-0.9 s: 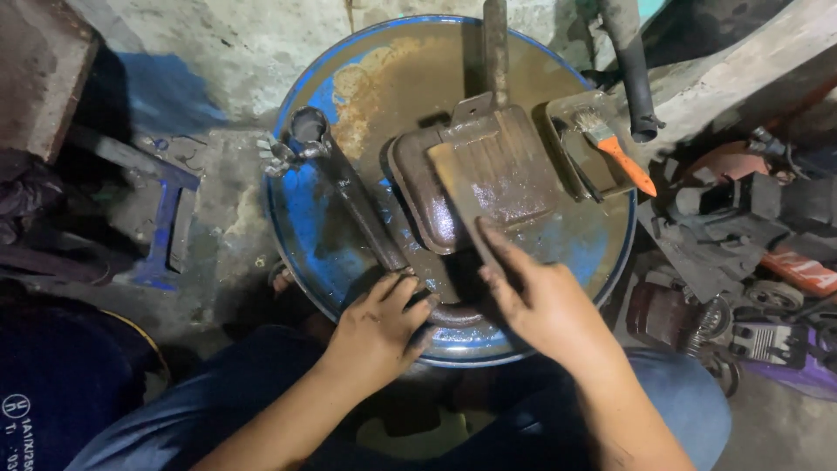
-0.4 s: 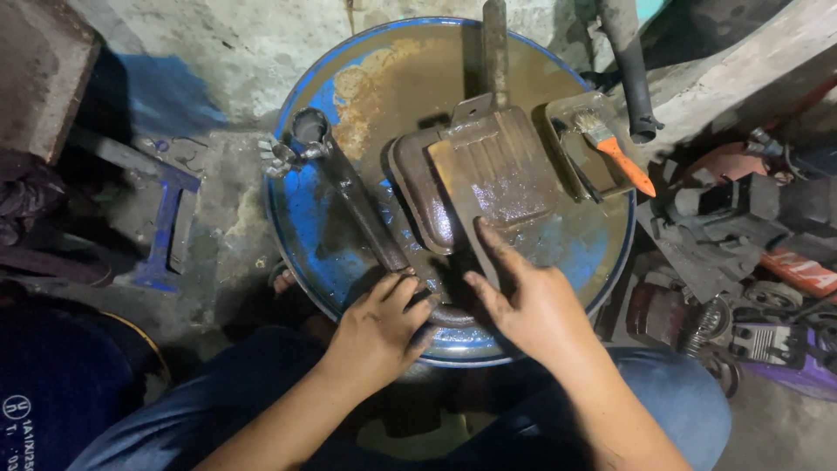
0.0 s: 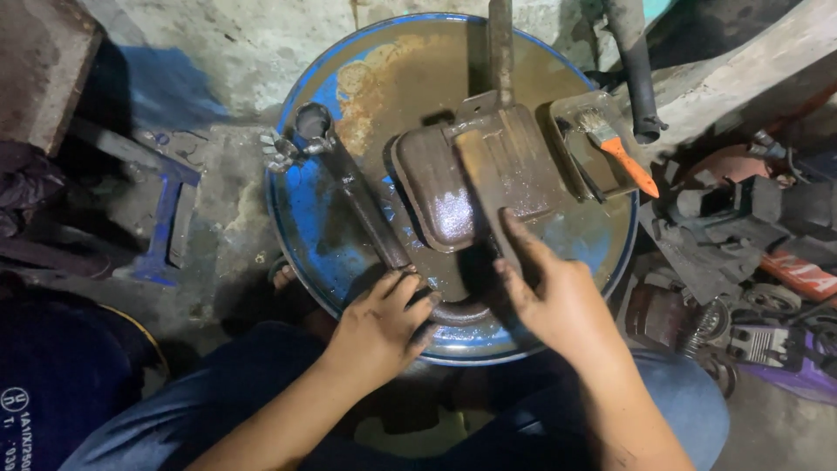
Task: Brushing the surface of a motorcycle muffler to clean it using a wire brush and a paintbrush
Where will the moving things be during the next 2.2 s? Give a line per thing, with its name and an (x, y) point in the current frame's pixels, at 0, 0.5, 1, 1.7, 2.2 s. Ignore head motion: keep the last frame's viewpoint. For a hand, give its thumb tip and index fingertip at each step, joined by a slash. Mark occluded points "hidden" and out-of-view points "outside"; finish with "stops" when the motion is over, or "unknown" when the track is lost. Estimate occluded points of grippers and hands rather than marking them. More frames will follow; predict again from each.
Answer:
wooden-handled wire brush: (489, 196) (465, 210) (451, 211) (453, 207) (445, 167)
right hand: (503, 273)/(510, 221) (486, 284)/(490, 229) (473, 287)/(472, 227) (471, 279)/(476, 219) (459, 226)/(457, 178)

